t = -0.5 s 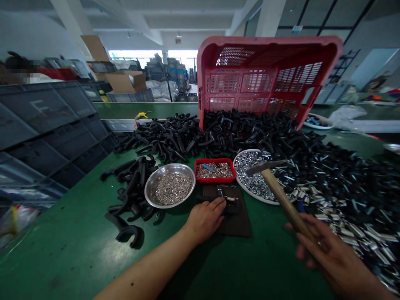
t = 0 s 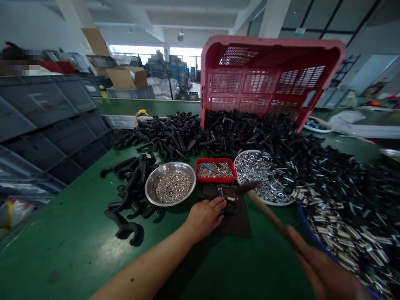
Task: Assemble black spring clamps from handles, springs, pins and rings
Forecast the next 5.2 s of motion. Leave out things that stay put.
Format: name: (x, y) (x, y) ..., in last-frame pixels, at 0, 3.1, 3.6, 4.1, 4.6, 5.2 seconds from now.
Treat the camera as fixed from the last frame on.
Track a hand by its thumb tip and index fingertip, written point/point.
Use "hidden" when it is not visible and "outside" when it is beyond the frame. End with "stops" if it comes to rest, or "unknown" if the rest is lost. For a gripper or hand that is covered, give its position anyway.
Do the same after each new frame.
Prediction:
wooden-handled hammer: (276, 223) (292, 204) stops
black spring clamp: (224, 205) (131, 237) stops
silver coil spring: hidden hidden (385, 223) (346, 235) (295, 210) (246, 195)
right hand: (305, 256)/(300, 227) (375, 240)/(367, 229) (376, 222)/(376, 221) (357, 239)/(340, 225) (298, 212)/(288, 203) (247, 195)/(249, 191)

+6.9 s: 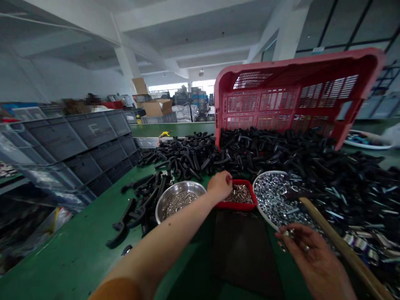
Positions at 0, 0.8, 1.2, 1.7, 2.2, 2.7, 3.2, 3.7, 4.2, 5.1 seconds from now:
silver coil spring: (289, 234) (287, 235) (279, 243) (274, 236) (251, 227) (252, 233) (239, 216) (242, 221) (239, 222) (237, 219)
black clamp handle with screw: hidden (226, 185) (258, 279) (243, 257) (244, 262) (237, 272) (238, 246) (240, 249) (239, 248) (237, 253)
left hand: (234, 185)/(235, 182) (218, 182)/(222, 188) (257, 237)/(269, 255) (234, 215)/(249, 234) (233, 219)/(253, 242) (238, 221)/(251, 256) (231, 215)/(243, 228) (239, 221)/(252, 231) (238, 221)/(247, 228) (242, 223)/(244, 228)
right hand: (284, 237)/(287, 229) (287, 238)/(287, 229) (276, 243)/(277, 235) (273, 236)/(274, 226) (249, 231)/(251, 223) (251, 232)/(250, 226) (295, 224)/(292, 224) (257, 224)/(254, 223) (251, 233)/(243, 222) (306, 209)/(299, 204)

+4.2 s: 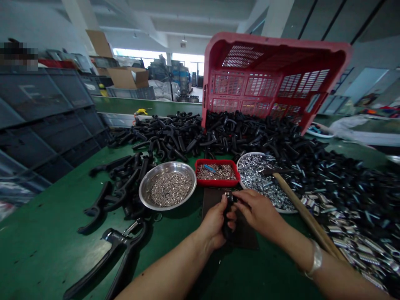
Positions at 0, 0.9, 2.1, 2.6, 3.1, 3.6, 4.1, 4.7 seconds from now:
silver coil spring: (227, 195) (225, 193) (232, 195) (227, 188) (223, 191) (223, 193) (231, 197) (245, 216)
black clamp handle with screw: (226, 217) (226, 220) (231, 214) (229, 208) (224, 212) (224, 212) (229, 212) (232, 215)
small black adjustment knob: hidden hidden (232, 227) (242, 208) (237, 204) (237, 204) (237, 218) (233, 224)
left hand: (225, 194)/(234, 200) (230, 195)/(232, 200) (221, 200)/(232, 214) (236, 200)/(236, 199) (232, 193)/(230, 201) (232, 193)/(230, 201) (245, 227)/(234, 210) (237, 225)/(230, 197)
right hand: (238, 203)/(230, 195) (280, 181)/(274, 178) (242, 235)/(234, 223) (240, 209)/(242, 219) (239, 204)/(238, 208) (236, 209)/(239, 218) (239, 207)/(238, 223) (251, 219)/(253, 218)

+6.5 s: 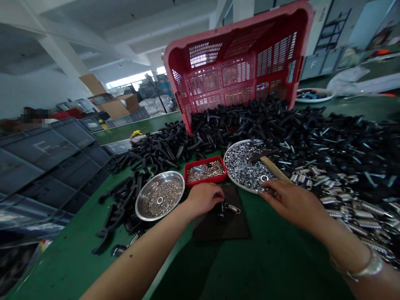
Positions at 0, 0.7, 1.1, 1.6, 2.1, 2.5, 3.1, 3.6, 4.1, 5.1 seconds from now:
wooden-handled hammer: (285, 179) (298, 194) (267, 213) (261, 225) (274, 179) (286, 188) stops
silver coil spring: (234, 209) (233, 209) (232, 207) (230, 210) (221, 190) (228, 194) (237, 198) (236, 199) (242, 198) (240, 200)
black clamp handle with screw: (216, 212) (212, 211) (212, 211) (211, 213) (204, 202) (237, 214) (233, 216) (231, 219) (233, 226) (234, 229)
black curved clamp handle: hidden hidden hidden hidden hidden hidden hidden (177, 165) (201, 203) (221, 202)
small black adjustment knob: (222, 217) (222, 217) (225, 216) (224, 218) (221, 204) hidden hidden hidden hidden hidden
left hand: (223, 199)/(224, 198) (224, 228)/(218, 197) (225, 225)/(216, 200) (225, 224)/(215, 200) (227, 215)/(208, 195) (197, 182)/(194, 181) (169, 167)/(165, 162) (177, 171)/(176, 164) (210, 186)/(212, 183) (214, 193)/(223, 202)
right hand: (263, 192)/(262, 188) (288, 189)/(289, 186) (289, 239)/(273, 206) (291, 258)/(269, 227) (267, 190)/(267, 176) (235, 192)/(238, 195) (226, 202)/(231, 203) (228, 200)/(230, 203) (231, 202)/(234, 203) (231, 204)/(237, 207)

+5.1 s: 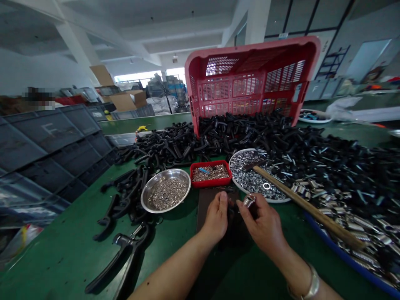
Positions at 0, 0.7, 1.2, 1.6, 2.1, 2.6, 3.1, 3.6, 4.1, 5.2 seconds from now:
silver coil spring: (249, 202) (249, 203) (243, 206) (238, 214) (226, 198) (230, 203) stops
black clamp handle with screw: (242, 227) (240, 230) (236, 234) (232, 241) (222, 216) (220, 215) (214, 214) (214, 214) (214, 214) (220, 216)
black curved clamp handle: (227, 203) (219, 200) (225, 210) (226, 213) (198, 194) (211, 193) (207, 192) stops
left hand: (224, 192)/(231, 202) (228, 196)/(233, 197) (228, 196)/(234, 210) (233, 202)/(234, 214) (238, 229)/(216, 189) (232, 229)/(225, 190) (215, 176)/(214, 172) (211, 164)/(212, 165) (216, 194)/(216, 193) (231, 232)/(222, 202)
right hand: (241, 204)/(246, 207) (239, 206)/(242, 208) (235, 210)/(232, 212) (233, 217)/(228, 218) (222, 194)/(218, 203) (213, 169)/(214, 164) (217, 170)/(217, 170) (218, 165)/(217, 165) (233, 195)/(234, 197) (237, 198)/(236, 201)

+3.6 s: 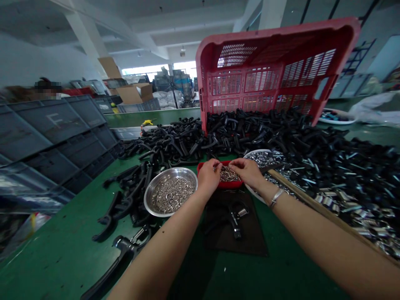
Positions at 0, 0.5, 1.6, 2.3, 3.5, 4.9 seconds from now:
wooden-handled hammer: (306, 197) (306, 197) (306, 197) (306, 197) (304, 242) (302, 204)
black clamp handle with screw: (223, 223) (223, 223) (232, 227) (234, 227) (234, 224) (224, 203)
black curved clamp handle: (223, 203) (223, 203) (224, 203) (219, 203) (233, 209) (228, 230)
left hand: (221, 166)/(222, 166) (227, 200)/(226, 199) (245, 248)/(233, 210) (241, 243)/(233, 209) (245, 246)/(241, 196) (225, 200)/(221, 193)
right hand: (230, 167)/(228, 167) (247, 203)/(247, 205) (251, 207)/(249, 209) (260, 217)/(245, 204) (339, 280)/(318, 246) (232, 180)/(230, 180)

